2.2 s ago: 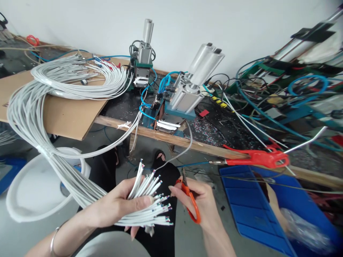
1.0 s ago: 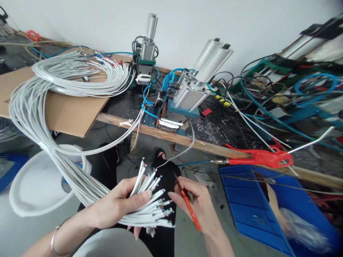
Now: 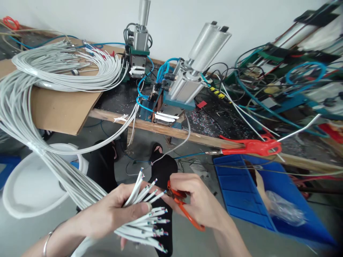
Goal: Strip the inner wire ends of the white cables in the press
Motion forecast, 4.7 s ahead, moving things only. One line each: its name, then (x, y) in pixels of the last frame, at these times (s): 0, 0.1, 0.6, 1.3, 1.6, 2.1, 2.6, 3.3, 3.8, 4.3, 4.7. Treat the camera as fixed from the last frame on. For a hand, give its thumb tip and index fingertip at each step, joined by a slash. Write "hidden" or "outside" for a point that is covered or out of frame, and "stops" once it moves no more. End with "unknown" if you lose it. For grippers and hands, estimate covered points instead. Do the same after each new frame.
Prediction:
orange-handled scissors: (179, 199) (180, 200) (183, 197) (180, 196) (179, 197) (183, 192) (185, 198) (186, 195) (182, 189) (184, 186) (182, 182)
left hand: (154, 204)/(162, 197) (154, 205)/(163, 197) (152, 203)/(161, 195) (150, 204)/(160, 196) (150, 202)/(160, 195) (149, 199)/(157, 187) (147, 201)/(153, 189) (148, 188)/(153, 188) (155, 189)/(152, 199) (158, 192)/(150, 203) (153, 179)/(153, 178)
right hand: (164, 195)/(190, 198) (166, 195)/(190, 199) (174, 192)/(194, 197) (173, 189)/(191, 195) (177, 190)/(190, 195) (175, 184)/(196, 192) (181, 194)/(196, 198) (174, 185)/(198, 193) (159, 183)/(165, 192) (157, 182)/(160, 186) (164, 170)/(164, 187)

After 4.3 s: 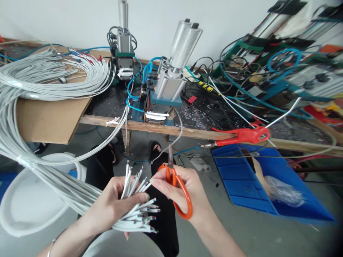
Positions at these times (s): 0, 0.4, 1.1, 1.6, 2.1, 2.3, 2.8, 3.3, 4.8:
orange-handled scissors: (176, 184) (175, 180) (168, 192) (169, 193) (170, 192) (169, 191) (200, 171) (181, 173) (170, 179)
left hand: (152, 193)/(146, 205) (145, 180)/(148, 179) (145, 179)/(146, 178) (146, 180)/(146, 180) (148, 180)/(149, 179) (146, 181)/(151, 179) (147, 184)/(151, 182) (144, 179)/(148, 179) (137, 187)/(141, 197)
right hand: (149, 183)/(154, 186) (156, 170)/(158, 187) (165, 181)/(183, 195) (166, 181)/(184, 196) (172, 179)/(182, 197) (172, 179)/(182, 198) (183, 161)/(189, 180) (163, 164)/(169, 175) (155, 176)/(161, 187)

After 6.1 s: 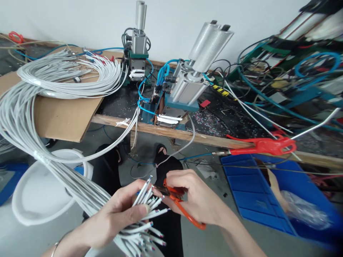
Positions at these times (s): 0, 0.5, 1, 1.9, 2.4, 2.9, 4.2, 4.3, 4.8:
orange-handled scissors: (176, 197) (176, 197) (177, 197) (183, 196) (190, 191) (188, 192) (143, 191) stops
thick bundle of white cables: (63, 175) (62, 175) (62, 175) (61, 178) (62, 175) (60, 178) (52, 176) (52, 176) (54, 173)
left hand: (151, 204)/(161, 196) (151, 205)/(162, 198) (153, 204)/(164, 197) (153, 201)/(143, 201) (146, 238)/(159, 176) (156, 223)/(158, 175) (140, 179)/(139, 154) (145, 181)/(140, 155) (124, 179)/(122, 152)
right hand: (165, 196)/(186, 197) (169, 196)/(187, 196) (171, 193)/(188, 196) (162, 184)/(192, 193) (173, 177)/(195, 193) (171, 180)/(188, 200) (114, 195)/(122, 179) (117, 191)/(124, 177) (117, 183)/(126, 171)

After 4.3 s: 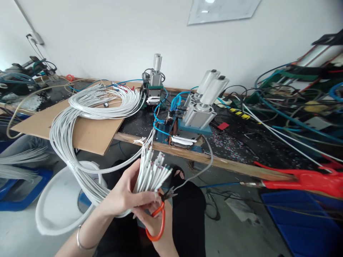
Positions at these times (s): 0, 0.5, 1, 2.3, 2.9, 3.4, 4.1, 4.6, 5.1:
orange-handled scissors: (158, 213) (157, 211) (156, 216) (243, 152) (249, 152) stops
thick bundle of white cables: (84, 180) (83, 179) (91, 194) (87, 176) stops
small bunch of white cables: (129, 161) (129, 161) (112, 149) (144, 194) (161, 168) (167, 172) (165, 180) (170, 162) (166, 164)
left hand: (160, 197)/(156, 172) (140, 194)/(139, 168) (115, 151)/(112, 164) (171, 196)/(166, 206) (174, 166)/(168, 174) (185, 170)/(180, 176) (184, 180)/(179, 188) (181, 157)/(178, 168) (173, 164)/(170, 175)
right hand: (132, 206)/(139, 193) (133, 197)/(141, 187) (139, 199)/(141, 194) (238, 144)/(246, 150) (176, 168)/(173, 168) (186, 168)/(186, 173) (182, 178)/(190, 189) (184, 158)/(180, 162) (185, 158)/(183, 164)

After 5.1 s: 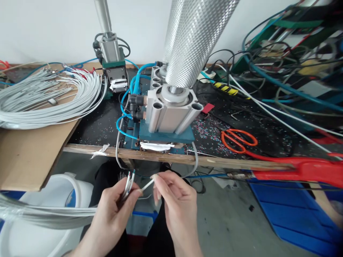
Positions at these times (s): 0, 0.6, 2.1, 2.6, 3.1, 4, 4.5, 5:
small bunch of white cables: (126, 196) (130, 198) (147, 169) (147, 168) (148, 168) (147, 169) (140, 189) (133, 192)
left hand: (139, 187)/(139, 202) (148, 186)/(149, 201) (155, 167)/(156, 176) (155, 167)/(158, 170) (156, 166)/(158, 173) (156, 165)/(157, 176) (150, 182)/(150, 195) (140, 176)/(145, 181)
right hand: (155, 176)/(154, 183) (161, 167)/(161, 182) (157, 150)/(157, 161) (160, 148)/(157, 160) (160, 149)/(157, 161) (159, 149)/(157, 161) (155, 175)/(151, 179) (162, 192)/(160, 200)

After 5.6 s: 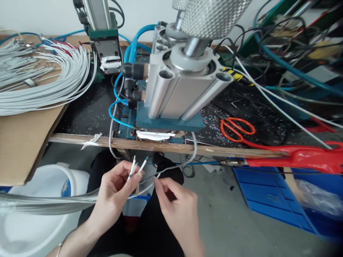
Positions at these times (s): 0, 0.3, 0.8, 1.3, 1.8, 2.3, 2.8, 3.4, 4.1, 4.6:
small bunch of white cables: (130, 181) (132, 185) (136, 213) (131, 188) (133, 189) (137, 180) (145, 165) (144, 164) (143, 163) (137, 182)
left hand: (142, 170)/(140, 176) (146, 176)/(142, 188) (160, 218)/(153, 234) (147, 178)/(149, 191) (145, 181)/(142, 197) (147, 176)/(142, 197) (154, 163)/(149, 183) (153, 162)/(148, 183) (153, 161)/(149, 181) (147, 176)/(145, 193)
right hand: (156, 182)/(159, 197) (158, 175)/(156, 180) (166, 222)/(177, 229) (157, 171)/(149, 174) (149, 173)/(146, 183) (152, 160)/(148, 174) (158, 144)/(156, 159) (157, 144)/(158, 161) (156, 143)/(156, 159) (151, 168)/(152, 178)

